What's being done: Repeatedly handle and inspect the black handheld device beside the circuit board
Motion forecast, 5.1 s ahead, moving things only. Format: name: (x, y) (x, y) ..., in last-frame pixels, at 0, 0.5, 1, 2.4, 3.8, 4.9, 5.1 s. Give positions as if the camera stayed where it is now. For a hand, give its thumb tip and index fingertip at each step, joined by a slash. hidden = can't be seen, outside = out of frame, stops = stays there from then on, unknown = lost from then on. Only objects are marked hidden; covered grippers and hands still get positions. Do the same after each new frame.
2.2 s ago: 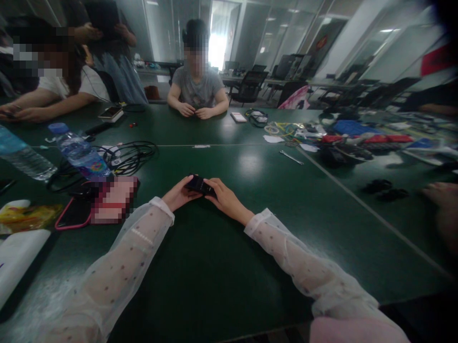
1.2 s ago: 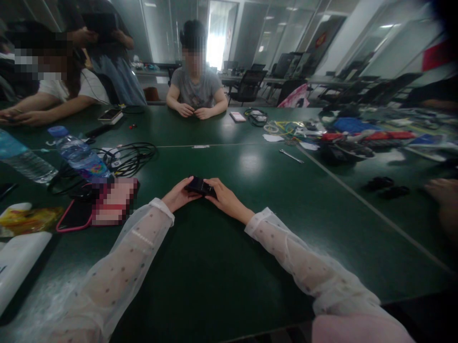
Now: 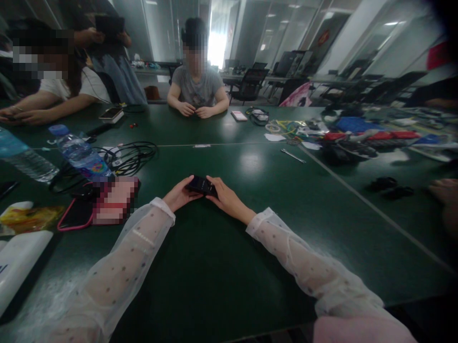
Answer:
black plastic device casing: (203, 187) (203, 185) (233, 161) (233, 167) (212, 175) (205, 188) (203, 185)
right hand: (209, 197)/(207, 177) (209, 196)/(208, 176) (234, 174)/(244, 158) (237, 174)/(240, 163) (218, 188)/(221, 170) (210, 199)/(209, 181) (214, 189)/(215, 175)

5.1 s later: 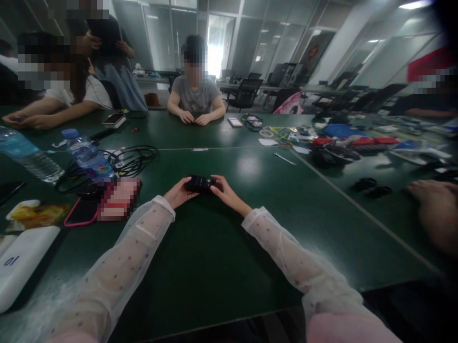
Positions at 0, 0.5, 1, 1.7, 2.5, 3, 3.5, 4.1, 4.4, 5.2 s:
black plastic device casing: (201, 185) (201, 187) (202, 190) (201, 189) (203, 190) (203, 190) (210, 183) (248, 167) (244, 168) (240, 172)
right hand: (212, 188)/(212, 176) (214, 186)/(213, 180) (214, 187)/(213, 183) (214, 185)/(213, 184) (205, 199)/(207, 185) (205, 198)/(207, 184) (212, 191)/(216, 177) (247, 173)/(255, 164) (246, 175)/(249, 165) (241, 179)/(245, 170)

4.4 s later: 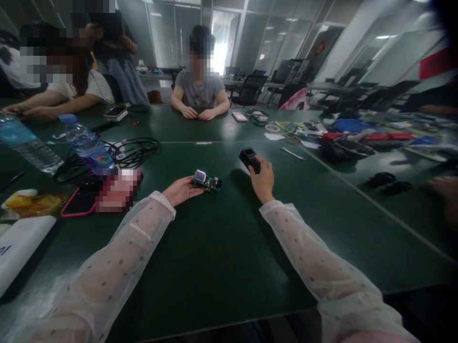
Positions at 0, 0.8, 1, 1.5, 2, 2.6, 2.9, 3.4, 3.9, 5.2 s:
black plastic device casing: (250, 160) (246, 165) (246, 165) (246, 165) (245, 165) (243, 161) (226, 163) (212, 178) (212, 177) (208, 182)
right hand: (252, 167)/(256, 157) (247, 172)/(251, 163) (247, 172)/(251, 163) (247, 173)/(251, 163) (246, 172)/(251, 163) (245, 170)/(253, 159) (230, 177)/(239, 161) (217, 187)/(219, 170) (218, 187)/(219, 171) (223, 181)/(221, 173)

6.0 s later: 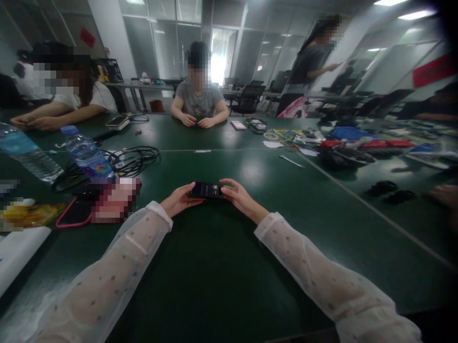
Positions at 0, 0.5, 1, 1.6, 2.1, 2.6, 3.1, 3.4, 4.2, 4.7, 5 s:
black plastic device casing: (208, 191) (207, 189) (207, 191) (204, 192) (202, 189) (214, 181) (254, 170) (250, 172) (215, 178) (207, 185) (206, 186)
right hand: (222, 190)/(221, 182) (222, 189)/(220, 184) (210, 204)/(213, 183) (210, 204)/(210, 187) (206, 201)/(207, 182) (214, 193)/(220, 178) (253, 174)/(262, 171) (249, 178)/(258, 170) (218, 187)/(223, 174) (211, 197)/(214, 180) (210, 197)/(213, 180)

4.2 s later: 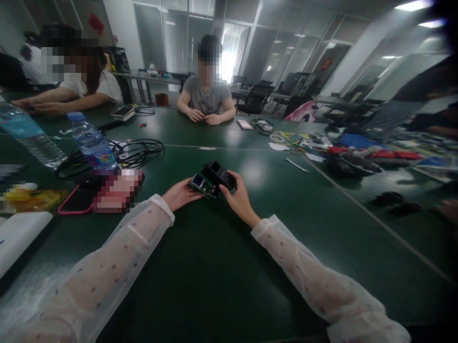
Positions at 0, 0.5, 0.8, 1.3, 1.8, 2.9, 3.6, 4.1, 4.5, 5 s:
black plastic device casing: (220, 176) (212, 183) (211, 183) (207, 189) (207, 188) (209, 187) (259, 167) (260, 171) (257, 173) (233, 173)
right hand: (222, 185)/(228, 172) (215, 194)/(219, 177) (214, 195)/(218, 178) (209, 200)/(211, 183) (219, 186)/(216, 180) (211, 197)/(213, 182) (258, 173)/(268, 163) (260, 174)/(268, 168) (256, 178)/(264, 170) (234, 183)/(242, 169)

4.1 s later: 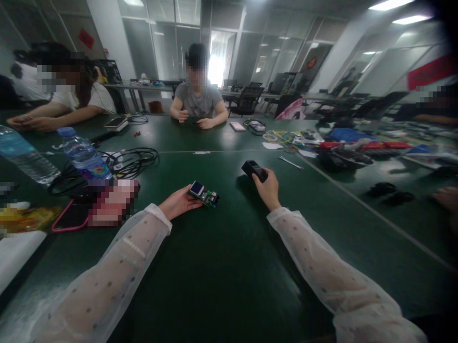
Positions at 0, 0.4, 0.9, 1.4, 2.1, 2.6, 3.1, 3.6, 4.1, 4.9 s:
black plastic device casing: (255, 171) (252, 174) (227, 177) (207, 192) (203, 192) (207, 192) (205, 190) (206, 190) (203, 193) (203, 193)
right hand: (255, 175)/(263, 169) (252, 180)/(259, 171) (230, 186)/(236, 172) (210, 202)/(213, 184) (213, 193)/(212, 184) (218, 190)/(218, 182) (218, 188)/(217, 184) (219, 189)/(217, 185) (215, 193)/(211, 188) (207, 204)/(207, 187)

